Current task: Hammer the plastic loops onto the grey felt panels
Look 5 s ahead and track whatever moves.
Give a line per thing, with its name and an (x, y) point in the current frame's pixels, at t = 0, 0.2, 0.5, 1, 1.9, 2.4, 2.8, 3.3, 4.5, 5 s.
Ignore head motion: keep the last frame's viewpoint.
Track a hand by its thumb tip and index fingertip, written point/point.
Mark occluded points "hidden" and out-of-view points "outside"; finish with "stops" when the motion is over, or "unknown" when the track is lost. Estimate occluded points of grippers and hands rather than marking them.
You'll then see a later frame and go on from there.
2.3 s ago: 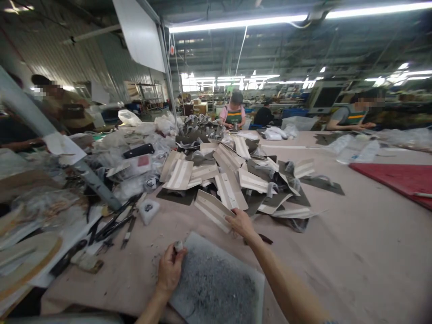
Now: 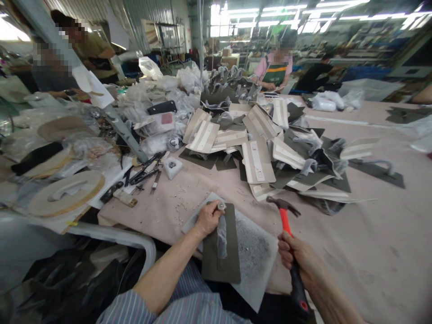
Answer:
red and black claw hammer: (288, 238) (281, 215) (268, 202) (263, 221) (280, 229) (285, 243) (285, 243) (285, 243) (285, 238) (269, 212)
small metal punch tool: (221, 207) (221, 206) (222, 206) (222, 207) (222, 206) (216, 199) (194, 186) (209, 197) (209, 200) (216, 205)
left hand: (221, 211)/(224, 207) (222, 211)/(225, 209) (221, 211)/(225, 210) (222, 211)/(225, 210) (222, 212)/(226, 207) (222, 204)/(218, 199) (202, 188)/(198, 184) (216, 202)/(214, 195) (214, 203)/(213, 200) (217, 210)/(220, 207)
right hand: (282, 231)/(285, 238) (270, 222)/(274, 233) (265, 215)/(270, 223) (264, 229)/(271, 240) (279, 235)/(277, 229) (223, 246)/(213, 237) (230, 227)/(230, 227) (218, 222)/(228, 216) (283, 243)/(286, 246) (263, 223)/(265, 233)

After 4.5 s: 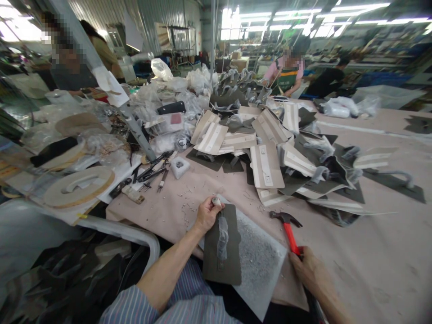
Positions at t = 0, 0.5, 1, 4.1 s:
red and black claw hammer: (294, 247) (281, 219) hidden (297, 250)
small metal punch tool: (216, 202) (223, 208) (222, 207) (199, 204)
grey felt panel with loop handle: (266, 166) (266, 166) (266, 166) (229, 218)
left hand: (221, 206)/(221, 202) (224, 213)/(227, 210) (223, 212)/(226, 210) (209, 205)/(207, 203)
right hand: (291, 252)/(294, 255) (274, 229)/(274, 239) unknown

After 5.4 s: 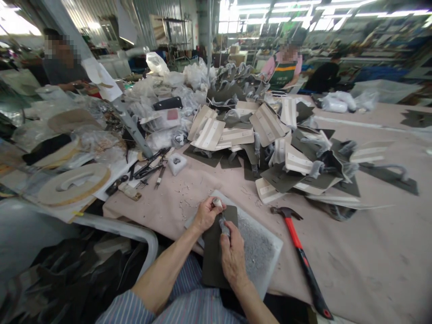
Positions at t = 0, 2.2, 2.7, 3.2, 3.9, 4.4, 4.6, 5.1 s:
red and black claw hammer: (297, 245) (290, 235) (294, 246) (294, 246) (293, 242) (290, 215) (259, 223) (267, 226)
small metal punch tool: (217, 203) (224, 209) (208, 195) (216, 197) (223, 199) (228, 203) stops
grey felt panel with loop handle: (220, 246) (222, 249) (226, 252) (221, 240) (224, 240) (224, 240) (223, 243) (224, 240)
left hand: (224, 207)/(222, 204) (225, 215)/(228, 214) (217, 195)/(213, 193) (223, 203)/(222, 197) (228, 204)/(228, 202) (229, 209)/(232, 207) stops
right hand: (226, 235)/(225, 223) (287, 236)/(286, 236) (230, 237)/(225, 234) (220, 229)/(225, 220) (289, 246)/(296, 248) (280, 227)/(282, 238) (263, 230)/(270, 240) (266, 241)/(274, 251)

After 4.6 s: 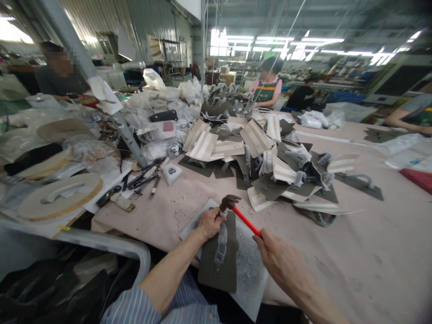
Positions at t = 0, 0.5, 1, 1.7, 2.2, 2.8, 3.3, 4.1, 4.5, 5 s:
red and black claw hammer: (252, 228) (260, 231) (284, 245) (284, 245) (284, 245) (284, 245) (284, 245) (284, 247) (284, 223) (319, 215)
small metal punch tool: (223, 213) (223, 211) (223, 211) (208, 195) (196, 209) (201, 209) (204, 203) (226, 207) (229, 210) (228, 212)
grey felt panel with loop handle: (270, 187) (270, 187) (270, 187) (270, 187) (270, 187) (266, 188) (225, 245) (226, 249) stops
left hand: (223, 216)/(226, 216) (224, 217)/(228, 215) (226, 218)/(226, 217) (214, 200)/(212, 200) (201, 210)/(199, 206) (202, 213)/(203, 208) (210, 206)/(209, 204) (229, 214)/(230, 212) (229, 217)/(232, 216) (229, 217)/(232, 217)
right hand: (256, 235)/(263, 244) (260, 246)/(267, 256) (242, 239)/(242, 227) (226, 231)/(225, 230) (209, 206)/(209, 201) (269, 183)/(266, 187) (232, 271)/(234, 268) (285, 254)/(287, 258) (277, 235)/(280, 245) (295, 230)/(293, 235)

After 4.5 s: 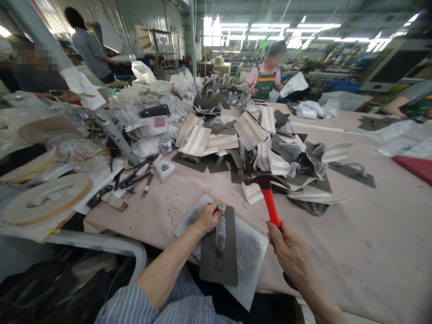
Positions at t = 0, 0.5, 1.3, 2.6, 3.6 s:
red and black claw hammer: (274, 217) (306, 208) (276, 239) (276, 239) (232, 223)
small metal punch tool: (221, 207) (221, 209) (216, 201) (203, 202) (209, 210)
grey felt panel with loop handle: (219, 246) (219, 247) (219, 246) (208, 244) (208, 247)
left hand: (222, 214)/(225, 213) (222, 214)/(225, 214) (223, 207)/(220, 204) (209, 206)/(208, 204) (210, 212)/(213, 211)
right hand: (267, 229)/(271, 239) (283, 224)/(282, 229) (225, 242)/(214, 232) (231, 229)/(235, 233) (238, 228)/(242, 236)

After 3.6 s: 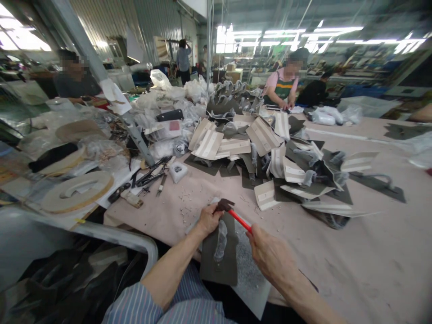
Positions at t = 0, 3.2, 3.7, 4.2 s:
red and black claw hammer: (246, 226) (296, 248) stops
small metal punch tool: (221, 212) (204, 204) (193, 203) (213, 202)
grey felt panel with loop handle: (267, 195) (273, 188) (250, 211) (220, 241)
left hand: (222, 214)/(225, 213) (209, 208)/(207, 205) (201, 204)/(199, 202) (219, 205)/(217, 202)
right hand: (253, 232)/(256, 240) (265, 197)/(265, 194) unknown

